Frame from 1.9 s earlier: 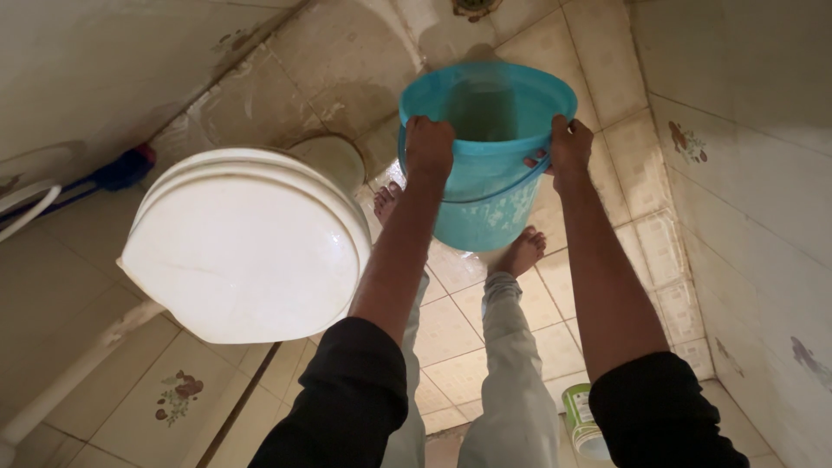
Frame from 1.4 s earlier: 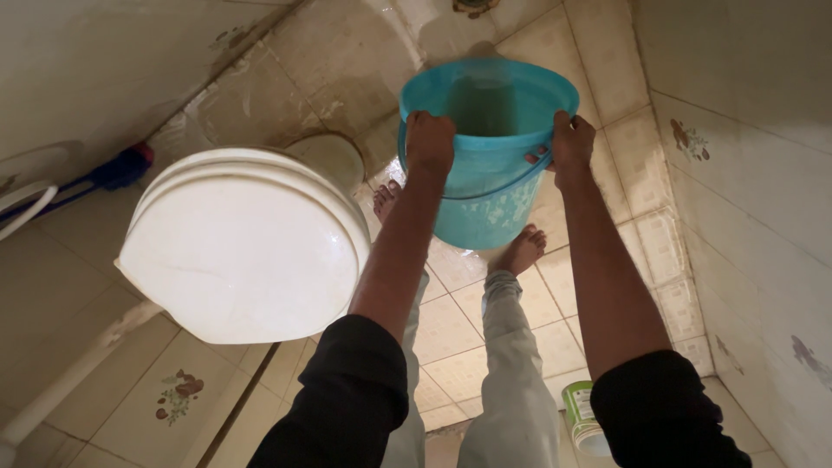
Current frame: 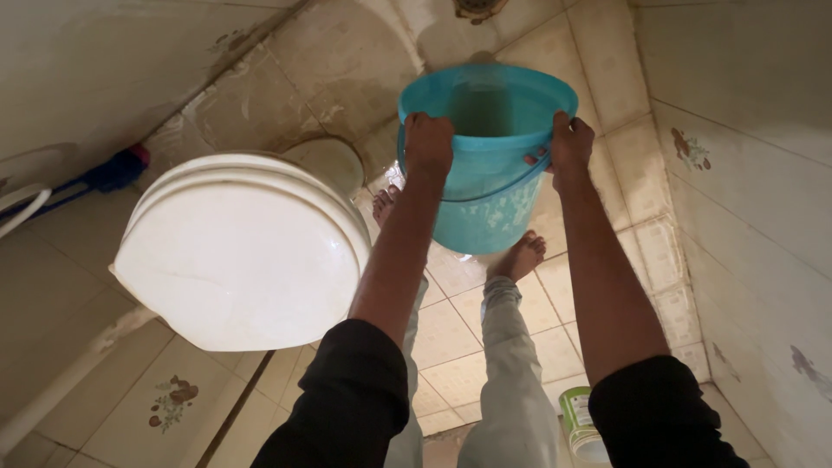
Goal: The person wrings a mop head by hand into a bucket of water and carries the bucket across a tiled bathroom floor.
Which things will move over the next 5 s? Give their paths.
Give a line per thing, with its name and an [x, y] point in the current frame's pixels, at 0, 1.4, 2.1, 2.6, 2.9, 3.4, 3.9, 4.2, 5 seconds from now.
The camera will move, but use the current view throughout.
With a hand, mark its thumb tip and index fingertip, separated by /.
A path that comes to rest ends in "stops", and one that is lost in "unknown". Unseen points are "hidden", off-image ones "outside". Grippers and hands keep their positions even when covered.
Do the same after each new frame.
turquoise plastic bucket: [486, 155] [483, 180] [481, 180] [474, 168] [469, 160] [463, 161] [440, 181] [440, 167] [446, 143]
left hand: [440, 135]/[442, 137] [429, 161]/[430, 163] [443, 183]/[450, 150] [447, 194]/[448, 133] [447, 191]/[450, 126] [484, 177]/[449, 118] [470, 169]/[446, 139] [470, 186]/[449, 133] [445, 163]/[431, 140]
right hand: [557, 110]/[548, 124] [542, 130]/[537, 147] [529, 163]/[542, 159] [520, 189]/[520, 177] [526, 216]/[522, 205] [528, 250]/[529, 244] [461, 196]/[468, 137] [481, 193]/[523, 150] [516, 232]/[484, 237]

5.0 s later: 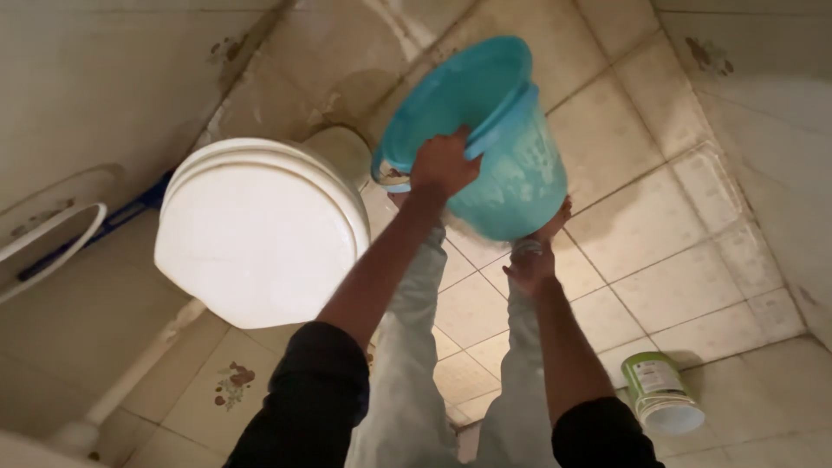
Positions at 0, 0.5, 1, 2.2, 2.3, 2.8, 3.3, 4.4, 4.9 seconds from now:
turquoise plastic bucket: [481, 138] [496, 141] [499, 159] [505, 173] [504, 173] [495, 164] [468, 164] [431, 465] outside
left hand: [480, 155]/[466, 136] [493, 147]/[482, 134] [494, 144]/[485, 128] [494, 131]/[477, 108] [494, 130]/[476, 107] [477, 118]/[459, 95] [455, 216]/[465, 180] outside outside
right hand: [548, 233]/[517, 239] [554, 236]/[541, 232] [555, 246]/[533, 253] [535, 263]/[521, 266] [532, 263]/[519, 264] [537, 253]/[519, 256] [539, 265]/[513, 264] outside/[569, 467] outside

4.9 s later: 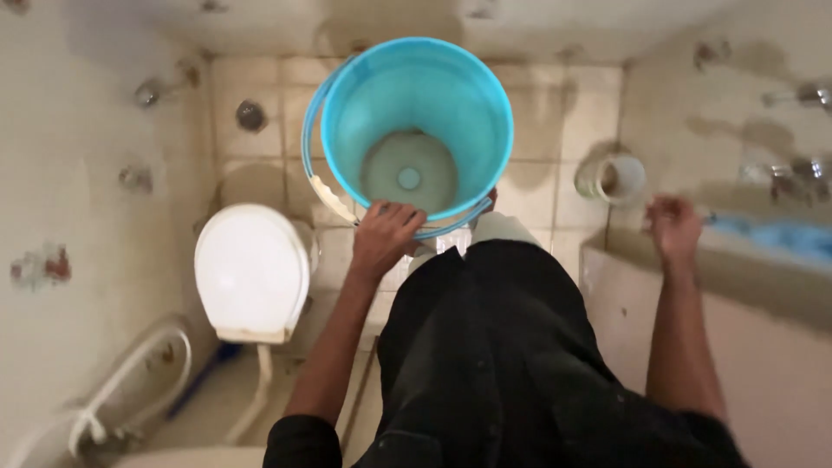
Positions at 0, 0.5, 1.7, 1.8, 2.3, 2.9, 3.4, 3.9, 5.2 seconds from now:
turquoise plastic bucket: [416, 133] [535, 168] [585, 176] [582, 175] [575, 176] [581, 174] [578, 176] [583, 175] [334, 201]
chrome tap knob: [810, 175] [735, 196] [674, 182] [675, 180] [669, 181] [684, 177] [676, 182] [697, 190] [631, 251]
left hand: [416, 236]/[420, 218] [489, 228]/[507, 227] [533, 214]/[541, 213] [533, 214]/[540, 214] [532, 214]/[538, 213] [536, 214]/[547, 212] [536, 215]/[544, 214] [535, 218]/[544, 216] [360, 282]/[359, 274]
right hand: [654, 199]/[654, 195] [725, 194]/[743, 206] [662, 179]/[681, 181] [659, 175]/[682, 181] [658, 183]/[673, 180] [667, 167]/[689, 170] [669, 165]/[676, 174] [714, 167]/[690, 203] [408, 185]/[391, 146]

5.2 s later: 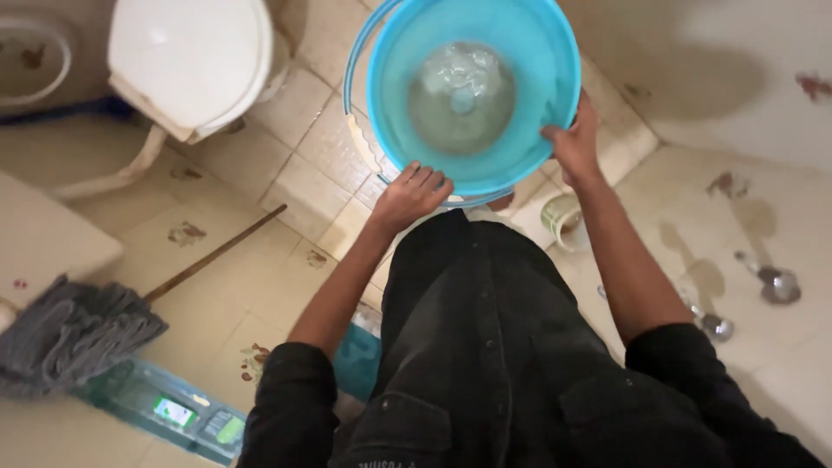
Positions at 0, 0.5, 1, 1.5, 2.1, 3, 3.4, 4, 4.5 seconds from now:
turquoise plastic bucket: [471, 91] [438, 68] [410, 19] [446, 31] [477, 20] [465, 102] [463, 92] [397, 15] [248, 23]
left hand: [436, 188]/[444, 181] [412, 174]/[416, 166] [413, 125]/[419, 99] [415, 71]/[422, 46] [460, 63]/[466, 31] [446, 98]/[447, 80] [440, 89]/[442, 67] [393, 97]/[402, 72] [283, 129]/[274, 114]
right hand: [547, 133]/[562, 83] [521, 96]/[529, 53] [512, 113]/[509, 111] [535, 110]/[517, 117] [540, 93]/[517, 105] [537, 131]/[520, 139] [536, 137]/[522, 148] [491, 145]/[492, 140] [586, 199]/[577, 203]

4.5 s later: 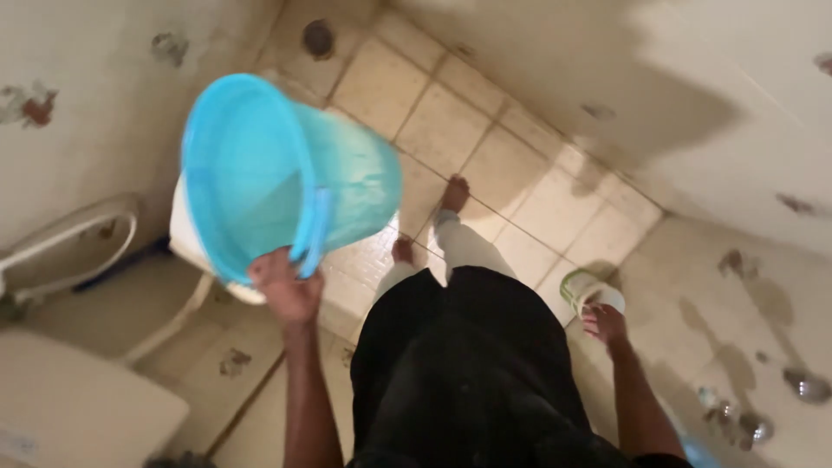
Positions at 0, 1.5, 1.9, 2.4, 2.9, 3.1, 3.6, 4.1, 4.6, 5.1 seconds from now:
turquoise plastic bucket: [279, 178] [657, 296] [665, 304] [665, 299] [660, 298] [661, 301] [650, 285] [582, 198] [523, 198] [553, 285]
chrome tap knob: [757, 428] [796, 381] [753, 369] [751, 376] [744, 379] [742, 378] [753, 378] [776, 377] stops
left hand: [305, 263]/[298, 252] [596, 308]/[602, 309] [605, 310]/[606, 308] [604, 310]/[608, 310] [606, 309]/[610, 310] [607, 311]/[608, 311] [598, 297]/[603, 299] [532, 227]/[540, 228] [489, 232]/[502, 217] [565, 379]/[572, 361]
right hand: [589, 298]/[581, 299] [768, 355]/[760, 368] [723, 341]/[738, 356] [715, 363]/[731, 362] [714, 361]/[735, 362] [713, 361]/[731, 361] [733, 361]/[753, 365] [611, 391]/[623, 385] [606, 348]/[602, 342] [616, 348]/[595, 333]

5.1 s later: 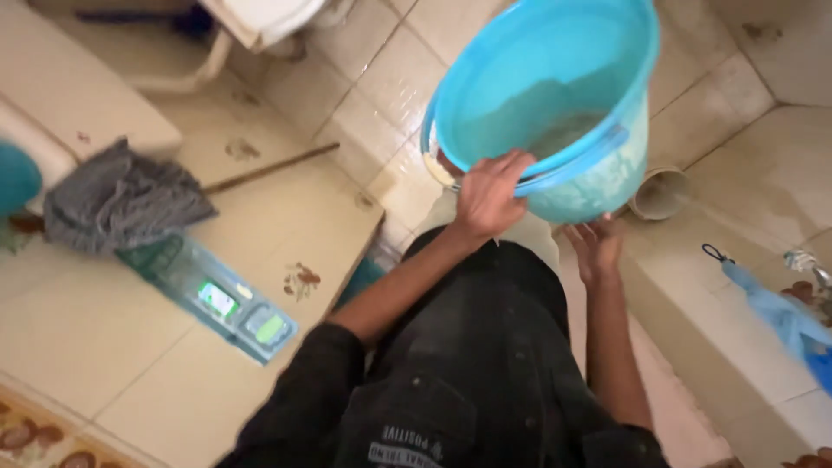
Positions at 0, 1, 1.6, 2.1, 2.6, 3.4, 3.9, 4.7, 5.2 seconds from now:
turquoise plastic bucket: [546, 110] [533, 124] [493, 17] outside outside [728, 56] [702, 139] [740, 182] [698, 91]
left hand: [519, 186]/[527, 157] [528, 91]/[535, 70] outside outside outside [627, 116]/[659, 118] [623, 157]/[641, 162] [693, 124]/[741, 110] [609, 79]/[599, 80]
right hand: [609, 217]/[593, 207] [572, 211]/[553, 213] [541, 82]/[526, 94] [495, 86]/[491, 94] [540, 203]/[531, 206] [695, 266]/[663, 258] [630, 222]/[639, 214] [639, 233]/[657, 233] [655, 200]/[673, 197]

